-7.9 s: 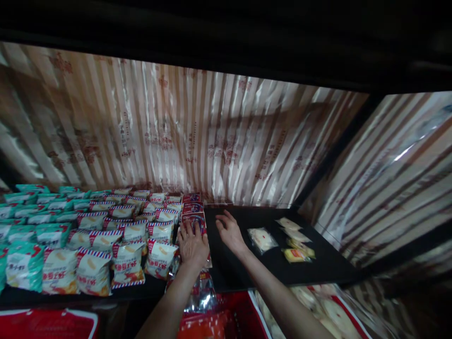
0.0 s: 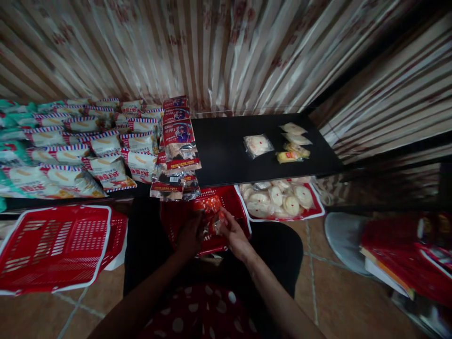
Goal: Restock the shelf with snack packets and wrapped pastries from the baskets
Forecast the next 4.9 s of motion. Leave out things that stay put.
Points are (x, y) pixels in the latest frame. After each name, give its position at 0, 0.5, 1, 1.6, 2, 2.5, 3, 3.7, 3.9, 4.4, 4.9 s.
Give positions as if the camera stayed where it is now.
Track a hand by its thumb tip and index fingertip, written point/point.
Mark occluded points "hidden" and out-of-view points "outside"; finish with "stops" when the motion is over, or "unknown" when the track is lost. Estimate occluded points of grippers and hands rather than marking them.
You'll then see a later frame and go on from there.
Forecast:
red and silver snack packet: (211, 224) (236, 247) (223, 268) (212, 160) (197, 159) (189, 164) (177, 155) (173, 158) (171, 155) (169, 154) (173, 154)
right hand: (217, 225)/(219, 209) (267, 273)/(275, 236) (249, 264)/(232, 234) (217, 154)/(216, 161) (203, 151)/(204, 159) (194, 156)/(202, 163) (183, 145)/(188, 140) (179, 149)/(188, 125) (177, 149)/(184, 126) (163, 147)/(158, 137) (159, 144)/(161, 137)

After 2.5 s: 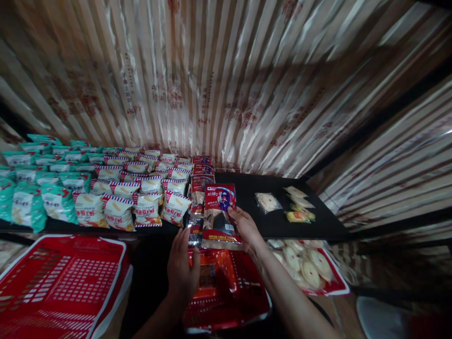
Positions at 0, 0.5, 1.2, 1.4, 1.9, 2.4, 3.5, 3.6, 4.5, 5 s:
red and silver snack packet: (220, 213) (209, 204) (204, 205) (202, 202) (202, 201) (202, 201) (199, 203) (200, 204) (201, 203) (202, 211)
left hand: (192, 248)/(190, 230) (188, 239)/(186, 223) (191, 234)/(189, 218) (192, 235)/(190, 218) (195, 234)/(194, 217) (195, 233)/(194, 218) (194, 173)/(198, 174) (196, 174)/(199, 176) (203, 174)/(204, 176) (210, 175)/(213, 173)
right hand: (226, 206)/(230, 213) (216, 196)/(218, 193) (210, 198)/(218, 181) (209, 198)/(215, 181) (198, 195)/(194, 186) (193, 191)/(194, 185) (201, 224)/(196, 209) (203, 224)/(198, 209) (204, 223)/(201, 206) (200, 223)/(197, 207)

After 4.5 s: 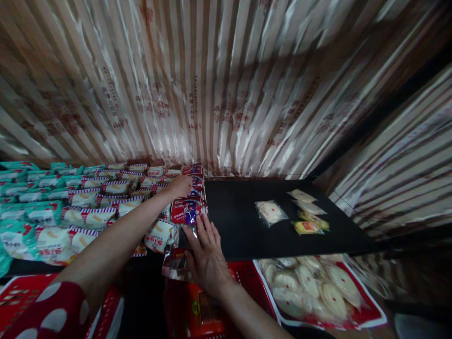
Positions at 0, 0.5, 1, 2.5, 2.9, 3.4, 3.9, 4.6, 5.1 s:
red and silver snack packet: (186, 226) (188, 236) (182, 234) (190, 228) (189, 226) (189, 224) (188, 223) (189, 225) (189, 227)
left hand: (191, 188)/(192, 190) (191, 192)/(196, 189) (158, 273)/(160, 262) (195, 242)/(196, 223) (193, 240)/(195, 221) (192, 241)/(194, 221) (193, 241)/(195, 221) (193, 237)/(195, 218) (195, 234)/(194, 217)
right hand: (190, 252)/(185, 230) (185, 252)/(182, 231) (182, 241)/(181, 231) (219, 228)/(211, 219) (217, 228)/(206, 218) (216, 215)/(209, 210) (211, 202)/(196, 203) (218, 207)/(207, 204) (232, 225)/(219, 224)

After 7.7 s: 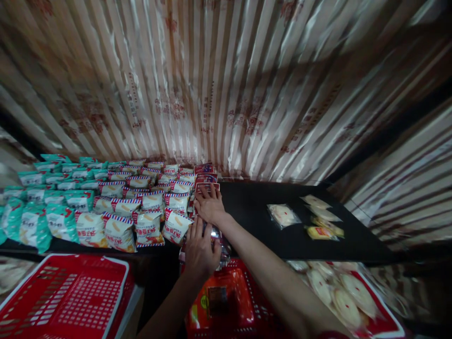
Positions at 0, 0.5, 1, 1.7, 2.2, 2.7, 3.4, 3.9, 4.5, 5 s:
left hand: (212, 242)/(210, 222) (209, 260)/(211, 243) (207, 225)/(207, 206) (212, 230)/(211, 211) (209, 229)/(209, 210) (212, 224)/(210, 209) (214, 224)/(211, 208) (217, 223)/(211, 206) (166, 263)/(162, 257) (185, 251)/(182, 250)
right hand: (194, 202)/(193, 195) (197, 202)/(195, 195) (201, 198)/(199, 189) (234, 221)/(224, 215) (225, 217)/(212, 224) (232, 191)/(220, 189) (228, 186)/(216, 185) (240, 217)/(228, 212) (220, 209)/(220, 209) (210, 205)/(213, 209)

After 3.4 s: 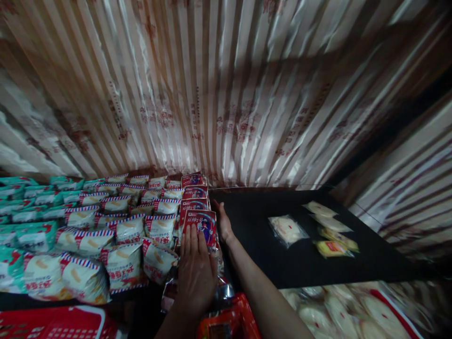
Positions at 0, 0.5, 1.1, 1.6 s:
red and silver snack packet: (198, 238) (196, 247) (189, 258) (187, 255)
left hand: (207, 253)/(202, 232) (210, 253)/(202, 230) (143, 321)/(142, 307) (167, 304)/(165, 298)
right hand: (222, 201)/(208, 199) (238, 239)/(224, 232) (212, 235)/(213, 233) (200, 229)/(205, 233)

